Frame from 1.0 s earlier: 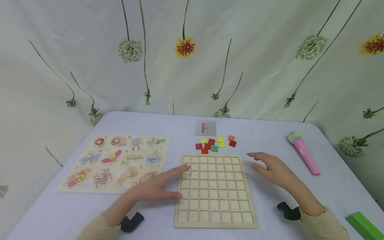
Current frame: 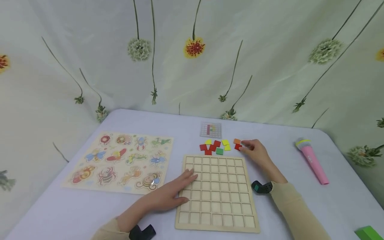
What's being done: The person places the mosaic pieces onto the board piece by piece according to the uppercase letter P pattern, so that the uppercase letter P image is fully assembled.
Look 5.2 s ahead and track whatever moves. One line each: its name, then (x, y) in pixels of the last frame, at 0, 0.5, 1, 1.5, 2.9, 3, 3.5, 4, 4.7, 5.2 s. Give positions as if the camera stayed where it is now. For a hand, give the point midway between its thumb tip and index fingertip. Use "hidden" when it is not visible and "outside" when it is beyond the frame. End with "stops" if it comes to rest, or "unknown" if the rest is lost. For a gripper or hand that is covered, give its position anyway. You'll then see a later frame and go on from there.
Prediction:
red square tile: (238, 147) (238, 146) (238, 147) (208, 165) (205, 169) stops
red square tile: (217, 143) (217, 143) (217, 143) (217, 143) (217, 143) (217, 143) (216, 143) (216, 150) (205, 177) (206, 177)
right hand: (233, 145) (233, 147) (233, 147) (202, 160) (210, 141) (210, 142) (208, 144) (210, 150) (198, 176) (199, 175)

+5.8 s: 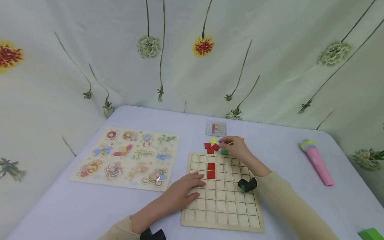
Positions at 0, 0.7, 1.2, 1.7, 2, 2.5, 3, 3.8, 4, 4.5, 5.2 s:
red square tile: (215, 147) (216, 146) (215, 145) (216, 147) (216, 146) (214, 180) (211, 184) stops
red square tile: (208, 145) (208, 145) (208, 145) (208, 145) (208, 145) (208, 145) (208, 145) (208, 145) (208, 145) (208, 146) (217, 169)
right hand: (211, 145) (209, 147) (209, 147) (210, 147) (211, 146) (209, 177) (206, 181) (213, 146) (206, 144) (201, 145) (210, 165)

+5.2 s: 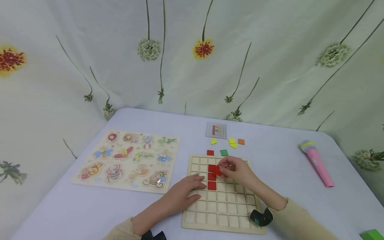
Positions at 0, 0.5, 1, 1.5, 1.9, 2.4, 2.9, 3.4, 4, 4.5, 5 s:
red square tile: (217, 171) (211, 192) (212, 195) stops
red square tile: (210, 153) (210, 153) (210, 153) (210, 153) (210, 153) (215, 153) (213, 200) (211, 206) stops
green square tile: (224, 153) (224, 153) (224, 153) (224, 153) (224, 153) (224, 153) (224, 153) (224, 153) (224, 153) (225, 152) (222, 166)
right hand: (210, 167) (205, 189) (204, 191) (207, 148) (204, 151) (209, 153) (206, 195) (205, 203) (219, 148) (217, 152) (216, 164)

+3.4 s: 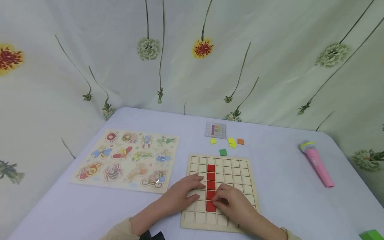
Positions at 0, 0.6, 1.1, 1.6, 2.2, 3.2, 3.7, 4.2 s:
green square tile: (223, 152) (223, 152) (224, 152) (222, 166) (220, 186) stops
yellow quarter-circle tile: (213, 141) (213, 141) (213, 141) (213, 141) (213, 141) (213, 142) (212, 147) (213, 150)
right hand: (205, 203) (218, 148) (216, 152) (215, 164) (213, 183) (206, 141) (206, 146) (205, 150)

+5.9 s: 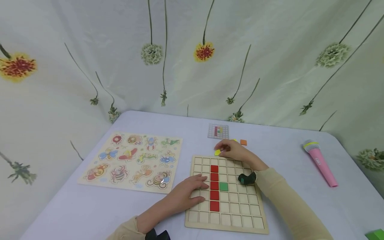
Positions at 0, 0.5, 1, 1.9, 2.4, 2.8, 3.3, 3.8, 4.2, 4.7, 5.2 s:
yellow quarter-circle tile: (217, 153) (217, 153) (218, 151) (233, 162) (236, 175) (233, 180) (233, 186) stops
right hand: (209, 151) (209, 152) (210, 150) (225, 160) (225, 172) (226, 178) (224, 182) (224, 178) (231, 138) (226, 141) (229, 144)

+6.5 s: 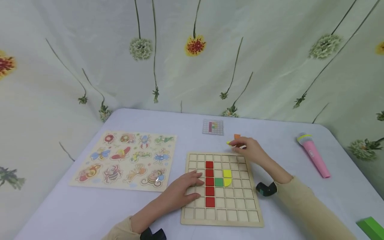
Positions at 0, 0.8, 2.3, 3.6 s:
yellow quarter-circle tile: (229, 143) (230, 143) (229, 160) (226, 164)
right hand: (223, 148) (222, 144) (221, 157) (217, 161)

